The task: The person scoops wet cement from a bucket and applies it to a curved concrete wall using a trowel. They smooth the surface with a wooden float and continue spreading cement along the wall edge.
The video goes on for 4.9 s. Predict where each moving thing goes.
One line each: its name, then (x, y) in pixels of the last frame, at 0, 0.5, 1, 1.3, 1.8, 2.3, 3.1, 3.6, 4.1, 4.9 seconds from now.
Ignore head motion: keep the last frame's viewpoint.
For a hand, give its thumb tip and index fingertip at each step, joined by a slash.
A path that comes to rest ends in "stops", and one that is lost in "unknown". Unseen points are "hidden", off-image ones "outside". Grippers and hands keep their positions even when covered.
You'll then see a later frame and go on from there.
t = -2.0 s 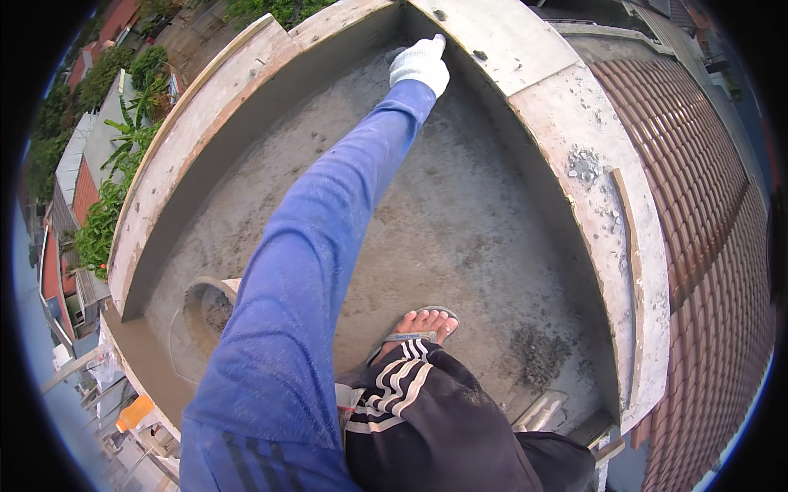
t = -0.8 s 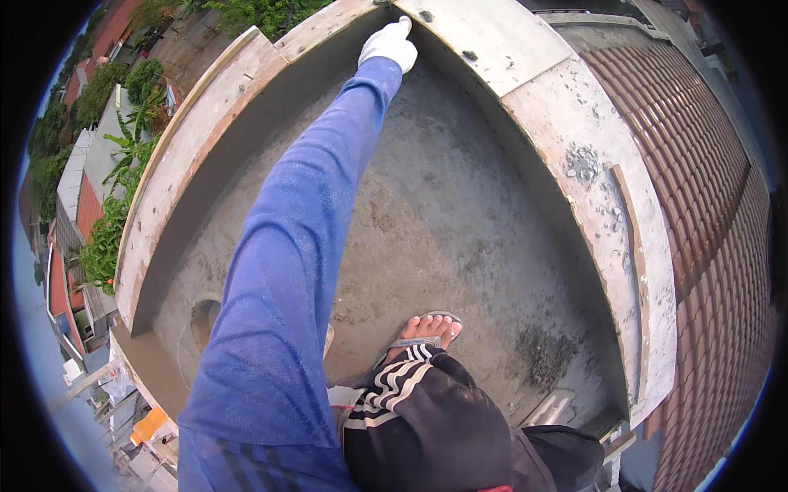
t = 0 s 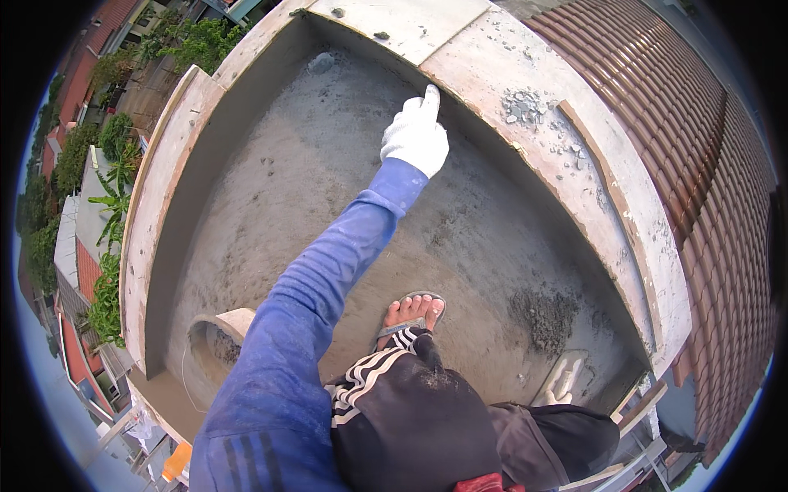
wooden float: hidden (556, 384) (554, 382) (551, 383) (550, 391) (549, 392) (544, 397) (545, 396) (549, 380) (567, 348)
left hand: (436, 126)/(425, 91) (419, 111)/(408, 77) (511, 235)/(520, 192) (534, 249)/(549, 213) (538, 233)/(549, 202) (547, 260)/(564, 227) (558, 265)/(577, 235) (562, 256)/(577, 232) (503, 304)/(503, 281) (448, 351)/(446, 328)

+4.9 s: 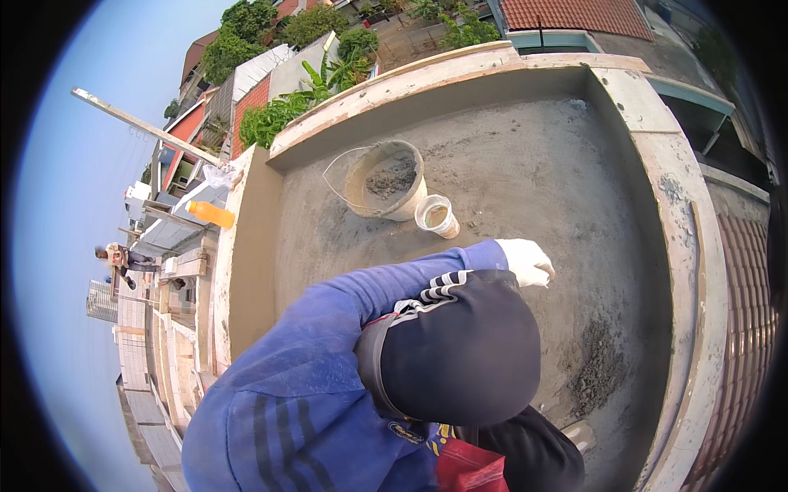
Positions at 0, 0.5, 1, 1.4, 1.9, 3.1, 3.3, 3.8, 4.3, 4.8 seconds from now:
wooden float: (575, 437) (569, 436) hidden hidden hidden hidden hidden hidden hidden (420, 488)
clear plastic cup: (437, 216) (437, 216) (437, 216) (435, 215) (435, 220) (440, 144) stops
left hand: (543, 286)/(547, 281) (474, 286)/(476, 286) (489, 312)/(489, 301) (478, 287)/(474, 284) (401, 291)/(405, 302) (400, 453)/(399, 452) (388, 471)/(399, 474) (344, 487)/(360, 487) (346, 484)/(363, 487) outside
right hand: (549, 455)/(558, 460) (565, 439)/(571, 445) (594, 314)/(603, 289) (480, 232)/(457, 213) (460, 222)/(457, 217) (455, 150)/(442, 137) (457, 153)/(444, 137) (453, 151)/(454, 145) (469, 161)/(471, 158) (461, 213)/(462, 209)

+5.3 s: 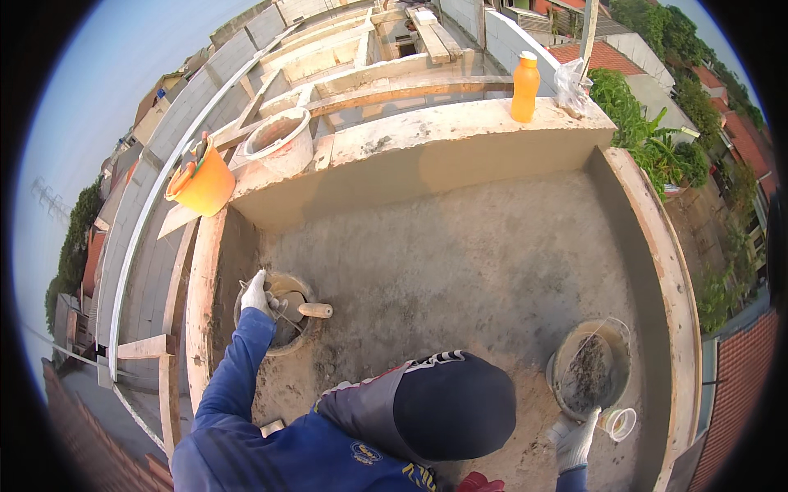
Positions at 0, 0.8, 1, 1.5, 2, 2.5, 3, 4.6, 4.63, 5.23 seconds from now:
bucket with crumbly mortar: (590, 370) (590, 370) (590, 365) (602, 306) stops
bucket of wet cement: (278, 314) (468, 278) (501, 286) (531, 307) (568, 402) outside (547, 484) (541, 456) (540, 454) (527, 431)
trowel with wooden handle: (302, 309) (464, 311) (491, 325) (511, 341) (538, 415) outside outside outside outside outside
left hand: (259, 270)/(265, 282) (445, 244)/(447, 276) (487, 260)/(485, 292) (525, 295)/(516, 327) (564, 375)/(546, 390) outside (574, 442)/(565, 433) (565, 413)/(553, 413) (563, 411)/(551, 410) (521, 369)/(509, 363)
right hand: (599, 409)/(578, 410) (583, 411)/(575, 411) (578, 408)/(572, 407) (602, 345)/(587, 348) (556, 449)/(543, 449) outside outside outside outside outside

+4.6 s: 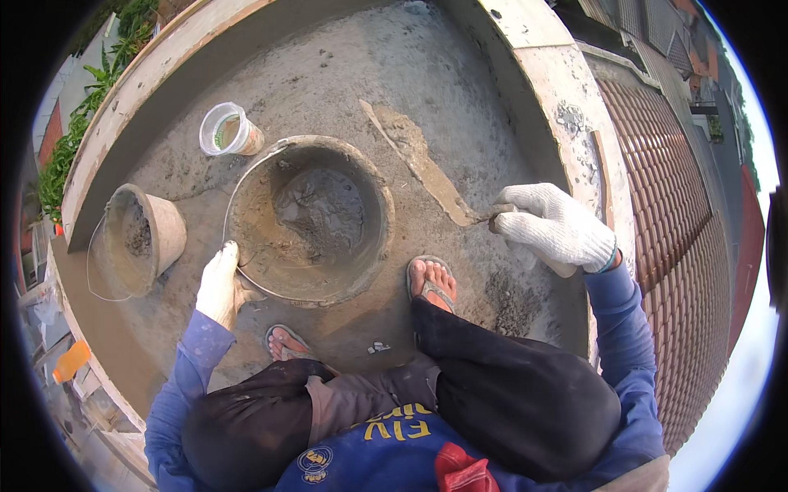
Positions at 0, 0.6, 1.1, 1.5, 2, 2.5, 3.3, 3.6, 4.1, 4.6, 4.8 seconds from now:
trowel with wooden handle: (436, 180) (496, 134) (502, 108) (529, 135) (508, 118) (512, 118) (526, 161) (512, 128) (501, 99) (534, 129) (541, 161)
left hand: (232, 242)/(250, 240) (233, 287)/(244, 283) (254, 292)/(245, 280) (259, 291)/(246, 282) (259, 291)/(242, 284) (258, 291)/(242, 282) (261, 294)/(242, 284) (260, 295)/(242, 284) (261, 296)/(241, 287) (235, 284)/(242, 279) (230, 268)/(254, 256)
right hand: (497, 216)/(499, 221) (492, 166)/(492, 178) (494, 135)/(491, 145) (515, 168)/(518, 178) (491, 153)/(491, 165) (500, 154)/(503, 165) (512, 191)/(514, 198) (499, 160)/(503, 172) (492, 128)/(493, 142) (523, 165)/(518, 178) (512, 204)/(518, 206)

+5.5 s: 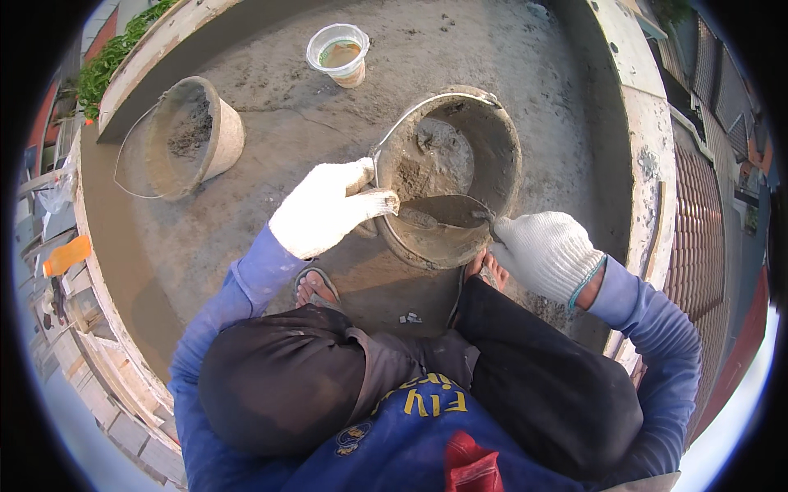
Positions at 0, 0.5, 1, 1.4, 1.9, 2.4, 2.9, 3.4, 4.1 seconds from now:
bucket of wet cement: (447, 178) (395, 173) (394, 174) (392, 174) (396, 172) (391, 174) (396, 174) (448, 168) (443, 173)
trowel with wooden handle: (451, 213) (478, 197) (563, 124) (588, 108) (578, 97) (594, 125) (600, 127) (490, 179) (460, 196)
left hand: (389, 200)/(397, 175) (322, 198)/(329, 185) (316, 198)/(324, 189) (317, 198)/(324, 191) (317, 197)/(324, 191) (315, 198)/(322, 192) (322, 197)/(328, 187) (389, 173)/(392, 167) (393, 177)/(393, 174)
right hand: (508, 251)/(513, 236) (533, 251)/(539, 249) (580, 148)/(573, 165) (575, 134)/(576, 143) (564, 118)/(569, 126) (571, 149)/(575, 156) (582, 153)/(581, 163) (551, 225)/(557, 215) (509, 235)/(506, 233)

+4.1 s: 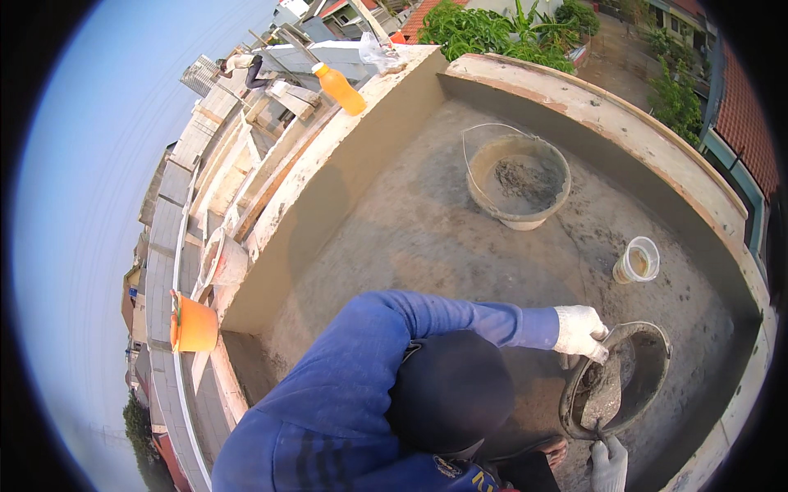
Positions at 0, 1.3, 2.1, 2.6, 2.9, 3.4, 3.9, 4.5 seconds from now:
bucket of wet cement: (616, 380) (550, 340) (549, 336) (545, 332) (545, 335) (543, 342) (545, 341) (603, 372)
trowel with wooden handle: (602, 400) (683, 418) (680, 439) (669, 459) (691, 404) (701, 408) (691, 392) (726, 348)
left hand: (599, 357)/(593, 353) (500, 301)/(510, 263) (499, 295)/(509, 261) (495, 287)/(505, 260) (499, 292)/(507, 262) (495, 296)/(507, 263) (507, 284)/(506, 269) (668, 319)/(661, 264)
right hand: (601, 443)/(595, 442) (660, 444)/(649, 447) (656, 440)/(647, 449) (643, 457)/(634, 466) (665, 416)/(662, 425) (680, 414)/(668, 419) (674, 402)/(663, 411) (716, 347)/(707, 350)

